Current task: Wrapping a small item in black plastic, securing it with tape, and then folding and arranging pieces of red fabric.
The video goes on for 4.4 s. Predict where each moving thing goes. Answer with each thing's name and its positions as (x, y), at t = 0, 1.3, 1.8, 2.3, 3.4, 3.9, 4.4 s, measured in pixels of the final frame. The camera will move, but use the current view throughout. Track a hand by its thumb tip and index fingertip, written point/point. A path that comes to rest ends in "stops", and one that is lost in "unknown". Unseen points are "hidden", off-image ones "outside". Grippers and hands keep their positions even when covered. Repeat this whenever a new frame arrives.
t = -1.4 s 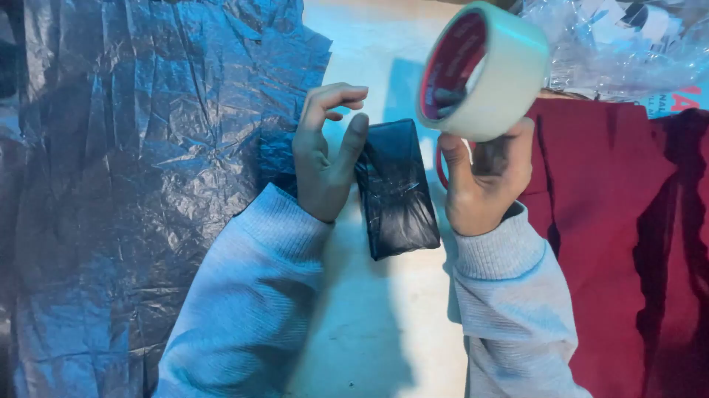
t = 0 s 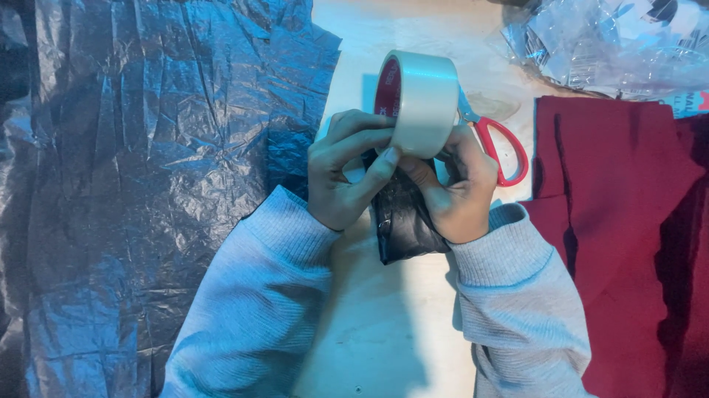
left hand: (394, 152)/(398, 134) (387, 147)/(397, 134) (392, 148)/(401, 131) (399, 145)/(405, 132) (406, 142)/(403, 109) (406, 149)/(407, 111) (398, 143)/(401, 104)
right hand: (399, 154)/(423, 133) (398, 153)/(418, 128) (401, 151)/(424, 129) (411, 153)/(430, 135) (430, 143)/(422, 128) (451, 141)/(434, 131) (441, 147)/(427, 135)

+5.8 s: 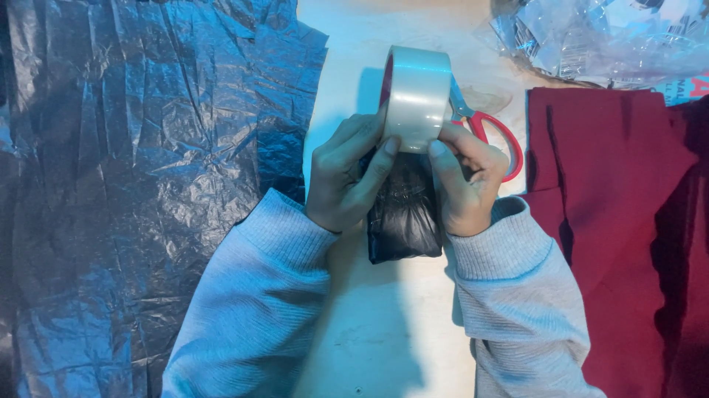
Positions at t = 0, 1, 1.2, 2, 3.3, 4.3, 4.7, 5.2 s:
left hand: (391, 143)/(392, 104) (396, 144)/(398, 106) (398, 143)/(401, 105) (383, 139)/(388, 99) (376, 130)/(388, 98) (372, 131)/(394, 107) (375, 132)/(391, 112) (381, 131)/(393, 108)
right hand: (430, 140)/(420, 136) (434, 138)/(414, 136) (432, 139)/(423, 129) (410, 139)/(408, 126) (411, 139)/(410, 123) (410, 139)/(414, 124) (406, 140)/(409, 126) (406, 139)/(408, 126)

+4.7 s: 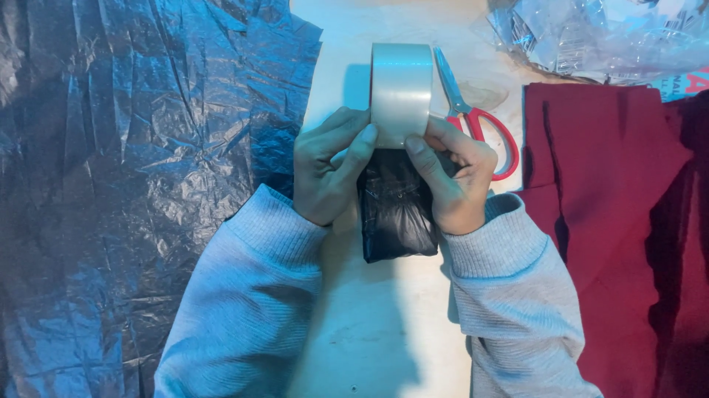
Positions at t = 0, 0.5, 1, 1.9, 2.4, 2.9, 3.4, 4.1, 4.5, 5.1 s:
left hand: (368, 128)/(385, 108) (374, 128)/(386, 104) (370, 124)/(385, 101) (385, 136)/(383, 124) (384, 134)/(385, 127) (385, 138)/(383, 121) (388, 134)/(381, 116) (408, 143)/(404, 132) (402, 142)/(405, 124) (403, 142)/(405, 125)
right hand: (400, 137)/(403, 123) (400, 136)/(402, 122) (398, 136)/(399, 125) (390, 140)/(391, 134) (393, 138)/(393, 132) (395, 138)/(389, 136) (393, 144)/(394, 145) (413, 144)/(404, 137) (423, 139)/(418, 132) (423, 139)/(417, 130)

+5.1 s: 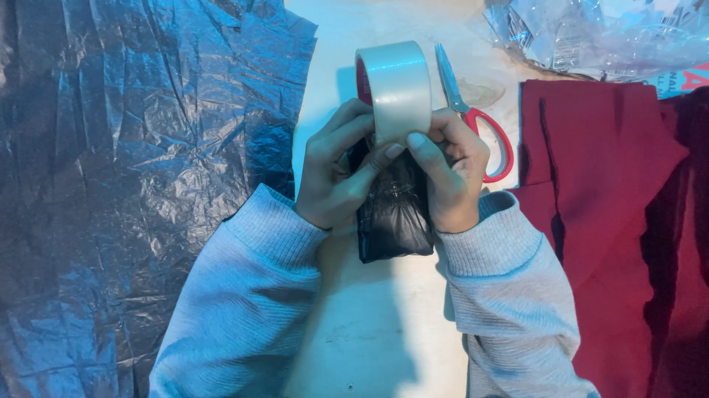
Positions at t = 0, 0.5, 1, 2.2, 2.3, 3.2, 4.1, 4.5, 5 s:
left hand: (399, 140)/(401, 123) (399, 143)/(402, 124) (399, 140)/(402, 127) (403, 145)/(407, 130) (403, 143)/(407, 131) (395, 137)/(398, 131) (375, 130)/(388, 112) (373, 129)/(383, 112) (373, 129)/(380, 112)

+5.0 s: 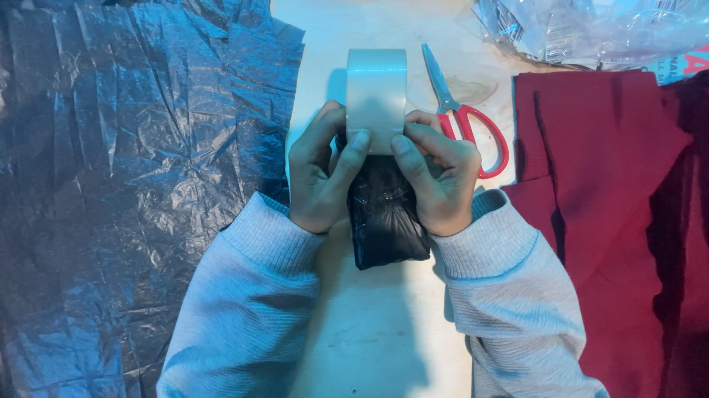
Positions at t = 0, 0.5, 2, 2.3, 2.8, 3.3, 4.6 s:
roll of clear packing tape with red core: (376, 101) (374, 102) (375, 101) (361, 89) (351, 100) (357, 105) (361, 104)
left hand: (362, 133)/(368, 115) (367, 138)/(366, 116) (375, 136)/(371, 121) (366, 136)/(358, 103) (374, 143)/(364, 118) (381, 150)/(378, 130) (380, 147)/(379, 127)
right hand: (400, 142)/(392, 134) (399, 143)/(391, 146) (398, 142)/(390, 141) (401, 128)/(439, 90) (394, 121)/(398, 119) (409, 123)/(410, 130) (415, 121)/(414, 133)

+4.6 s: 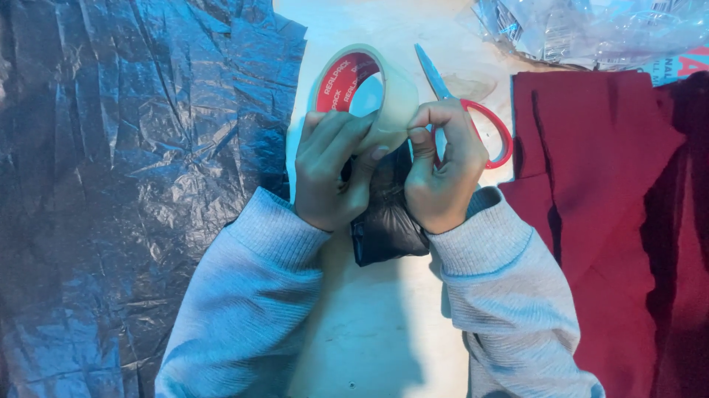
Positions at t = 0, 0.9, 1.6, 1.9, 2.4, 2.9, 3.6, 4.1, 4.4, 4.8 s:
roll of clear packing tape with red core: (366, 99) (365, 97) (359, 94) (363, 96) (368, 97) (367, 99) (376, 94) (360, 84) (356, 86) (349, 78)
left hand: (384, 141)/(383, 122) (383, 140)/(381, 121) (370, 134)/(368, 115) (379, 138)/(382, 121) (381, 141)/(386, 125) (391, 141)/(386, 96) (385, 147)/(400, 116) (370, 115)/(380, 114) (361, 110)/(376, 118) (373, 116)/(379, 110)
right hand: (419, 116)/(417, 128) (412, 114)/(412, 125) (390, 128)/(405, 100) (398, 116)/(403, 119) (414, 116)/(417, 127) (421, 133)/(411, 133) (409, 167)/(390, 139) (419, 163)/(395, 155) (421, 158)/(394, 156) (431, 151)/(409, 145)

